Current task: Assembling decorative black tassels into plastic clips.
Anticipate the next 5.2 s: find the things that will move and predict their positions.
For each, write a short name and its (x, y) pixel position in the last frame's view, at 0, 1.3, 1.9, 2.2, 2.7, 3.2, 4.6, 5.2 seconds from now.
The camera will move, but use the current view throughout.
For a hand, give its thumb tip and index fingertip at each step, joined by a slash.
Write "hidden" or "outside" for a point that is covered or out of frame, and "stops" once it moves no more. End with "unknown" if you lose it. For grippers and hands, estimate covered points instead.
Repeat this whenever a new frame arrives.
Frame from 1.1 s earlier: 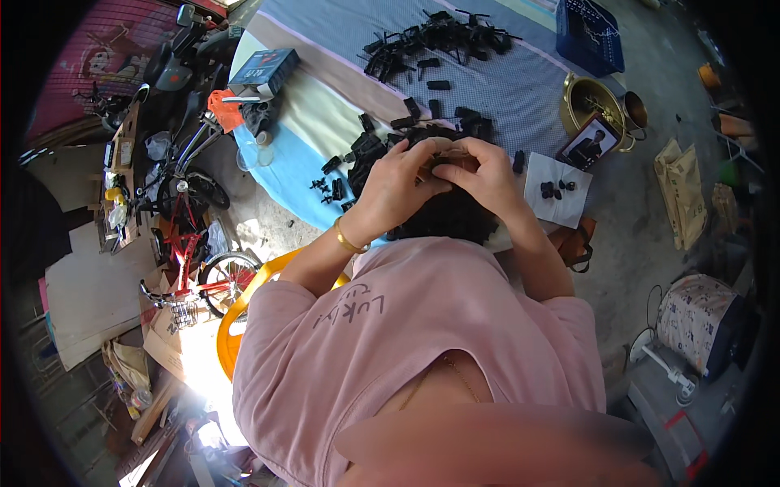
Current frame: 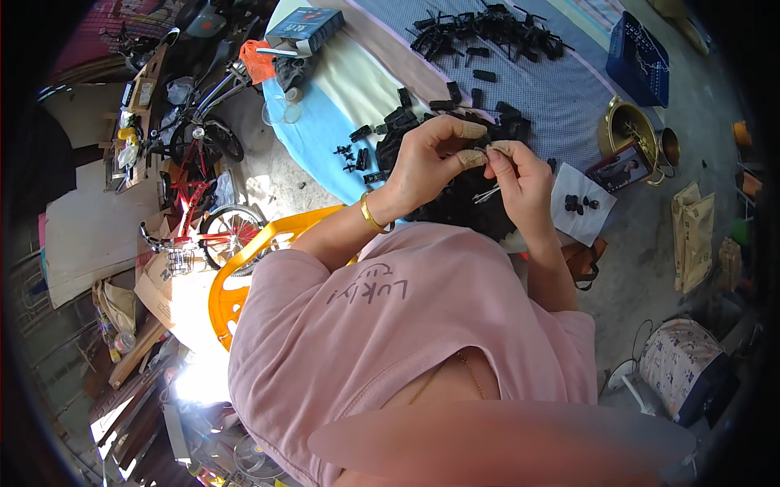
black plastic clip: (480, 144) (487, 117) (479, 138) (471, 133) (471, 148) (482, 151) hidden hidden
bunch of thin metal pins: (487, 194) (503, 167) (497, 189) (494, 184) hidden hidden hidden hidden
left hand: (479, 156)/(478, 134) (481, 126)/(484, 106) (475, 165)/(479, 112) (470, 149)/(467, 125) (472, 152)/(472, 132) (475, 144)/(486, 125) (454, 154)/(464, 120) (478, 123)/(490, 93)
right hand: (492, 150)/(488, 151) (507, 122)/(504, 116) (479, 151)/(483, 150) (485, 143)/(477, 144) (483, 147)/(474, 151) (489, 161)/(498, 153) (482, 104)/(481, 104) (486, 141)/(490, 135)

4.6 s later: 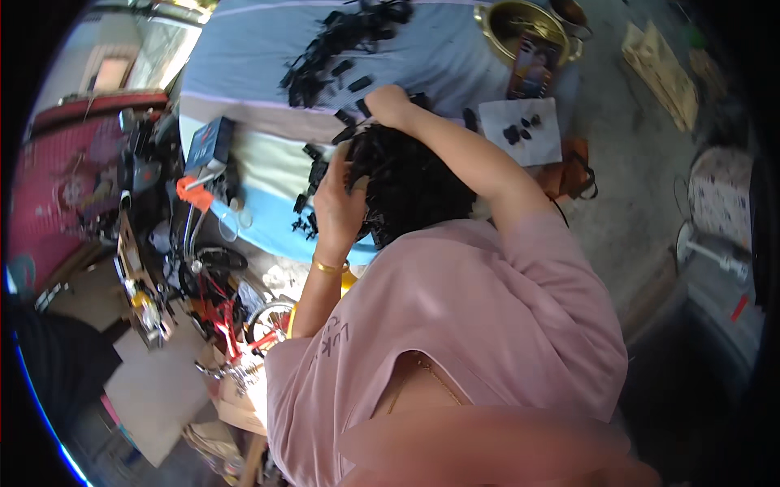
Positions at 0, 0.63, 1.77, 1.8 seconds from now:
black plastic clip: (364, 107) (344, 135) (379, 152) (378, 153)
left hand: (363, 179)/(349, 147) (337, 155)/(343, 113) (392, 159)/(374, 140) (392, 160)/(375, 141)
right hand: (377, 108)/(378, 107) (368, 156)/(368, 148) (398, 150)/(392, 150) (398, 150)/(392, 151)

